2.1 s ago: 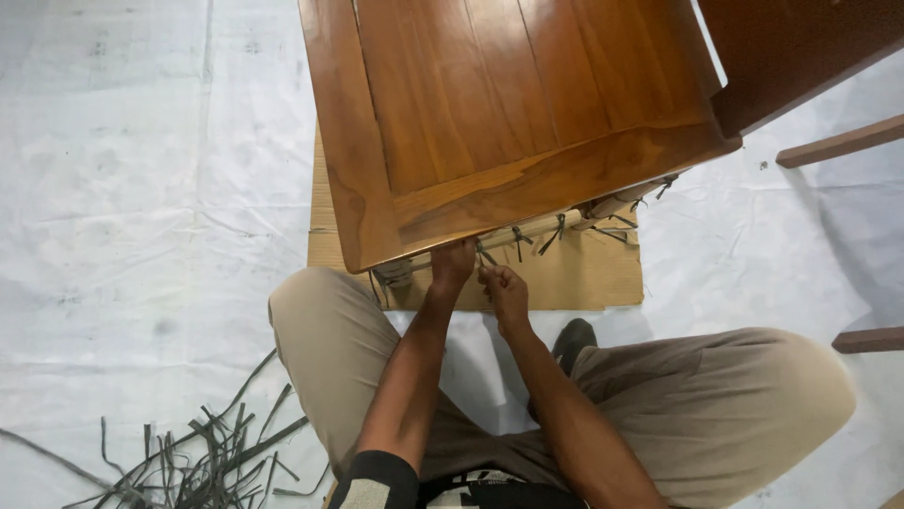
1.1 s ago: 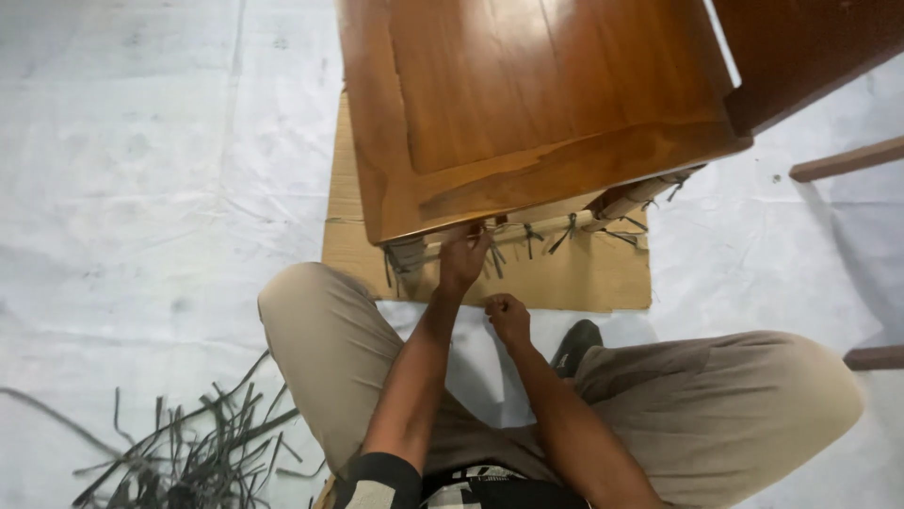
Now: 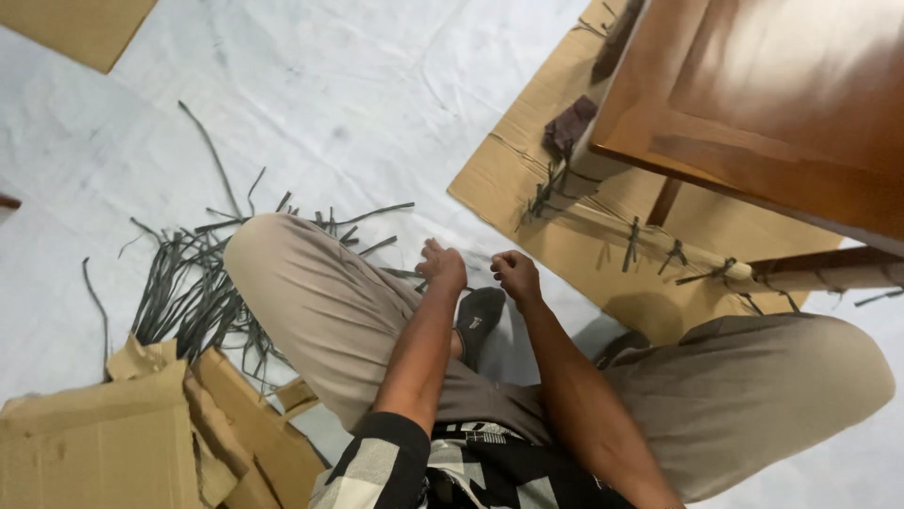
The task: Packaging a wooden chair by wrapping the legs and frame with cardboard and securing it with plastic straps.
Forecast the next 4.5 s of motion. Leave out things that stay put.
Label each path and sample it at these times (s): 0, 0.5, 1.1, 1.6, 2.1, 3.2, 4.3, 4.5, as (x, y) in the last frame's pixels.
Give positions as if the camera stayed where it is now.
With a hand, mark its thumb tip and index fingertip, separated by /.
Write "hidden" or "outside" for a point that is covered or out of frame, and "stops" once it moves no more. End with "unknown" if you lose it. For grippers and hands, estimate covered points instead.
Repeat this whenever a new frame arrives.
dark plastic strap: (408, 273) (452, 277) (550, 309) (574, 312) (558, 284) (567, 265) (594, 229) (595, 231)
left hand: (456, 276)/(448, 260) (471, 240)/(472, 236) (543, 230)/(535, 222) (588, 232)/(604, 214) (584, 237)/(590, 218) (585, 227)/(586, 223) (594, 225)/(601, 217) (590, 230)/(602, 220)
right hand: (495, 260)/(495, 261) (496, 249)/(495, 251) (560, 251)/(562, 262) (602, 274)/(598, 281) (580, 248)/(581, 243) (569, 245)/(569, 242) (602, 202)/(596, 215) (602, 202)/(598, 205)

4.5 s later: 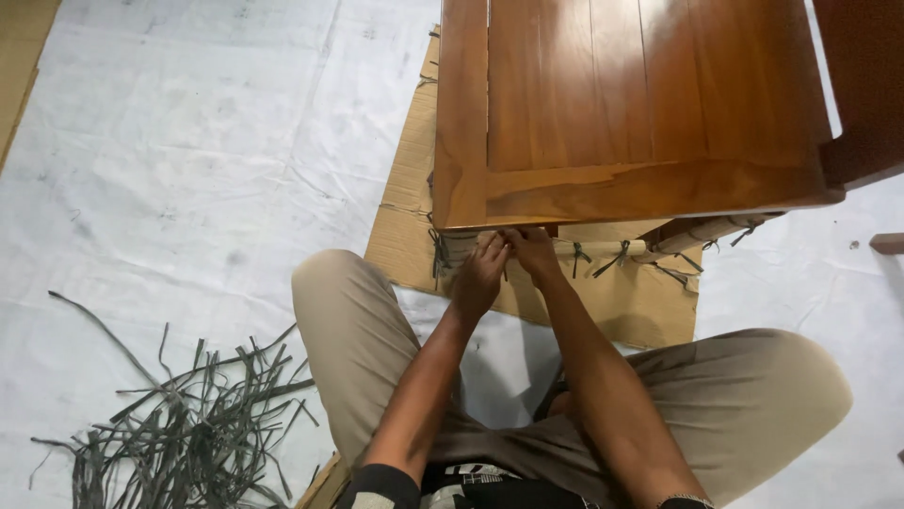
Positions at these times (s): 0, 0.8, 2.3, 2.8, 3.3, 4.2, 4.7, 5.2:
left hand: (501, 260)/(509, 248) (508, 263)/(506, 257) (507, 269)/(507, 252) (508, 273)/(504, 260) (503, 266)/(504, 250) (498, 263)/(497, 252) (504, 241)/(503, 238) (507, 248)/(510, 244)
right hand: (506, 228)/(504, 231) (494, 280)/(489, 287) (504, 270)/(494, 266) (489, 287)/(492, 277) (503, 271)/(495, 263) (500, 267)/(496, 269) (506, 265)/(503, 276) (511, 270)/(520, 274)

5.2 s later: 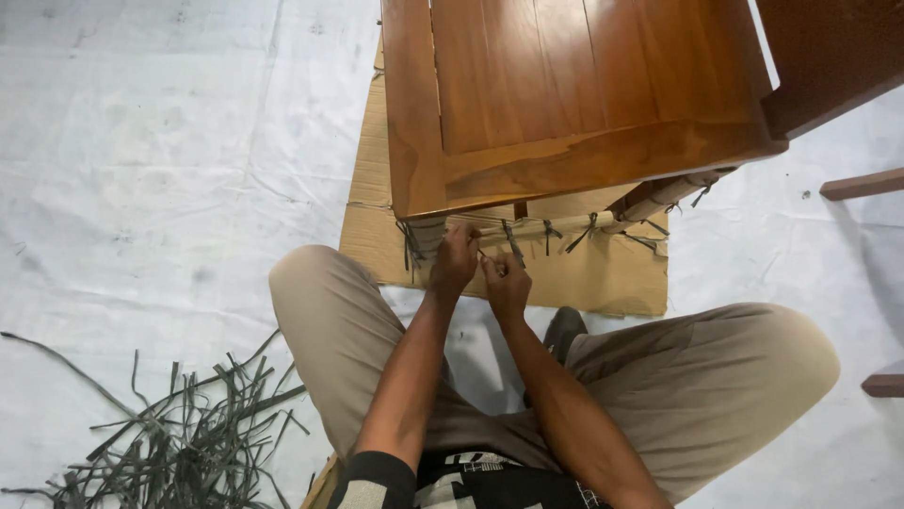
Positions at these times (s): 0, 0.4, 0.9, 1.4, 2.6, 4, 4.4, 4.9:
right hand: (484, 261)/(493, 265) (480, 257)/(485, 255) (489, 245)/(500, 245) (484, 251)/(482, 247) (492, 244)/(496, 248) (486, 252)/(487, 262) (490, 245)/(488, 243) (484, 244)/(484, 249)

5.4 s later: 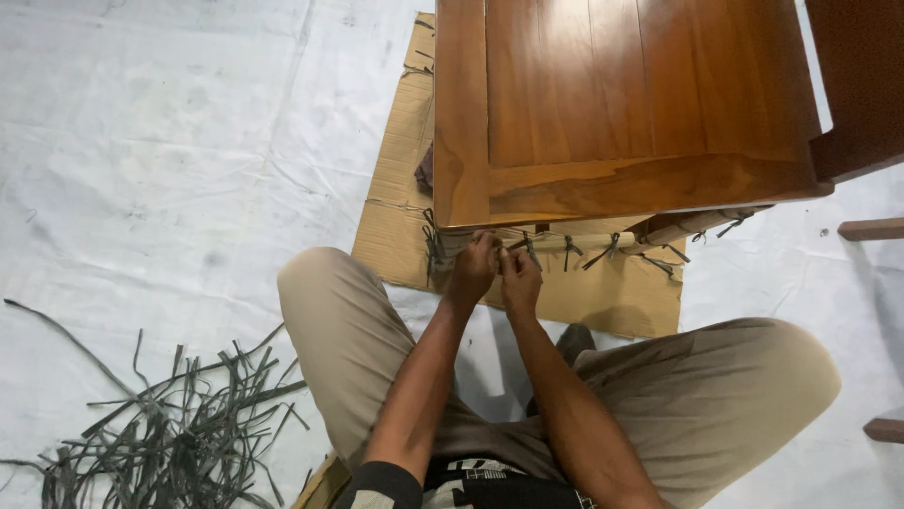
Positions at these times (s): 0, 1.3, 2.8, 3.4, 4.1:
right hand: (502, 250)/(502, 261) (499, 256)/(501, 252) (497, 254)/(496, 248) (496, 260)/(496, 262) (496, 268)/(495, 274)

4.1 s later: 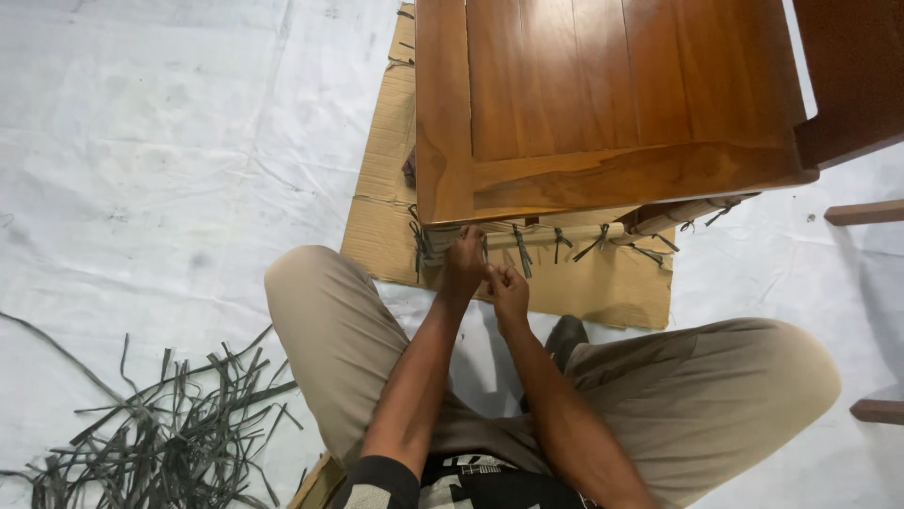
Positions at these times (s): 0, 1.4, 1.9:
left hand: (489, 251)/(484, 237) (492, 244)/(488, 230) (515, 270)/(521, 265)
right hand: (487, 267)/(487, 273) (503, 266)/(499, 276) (613, 222)/(635, 209)

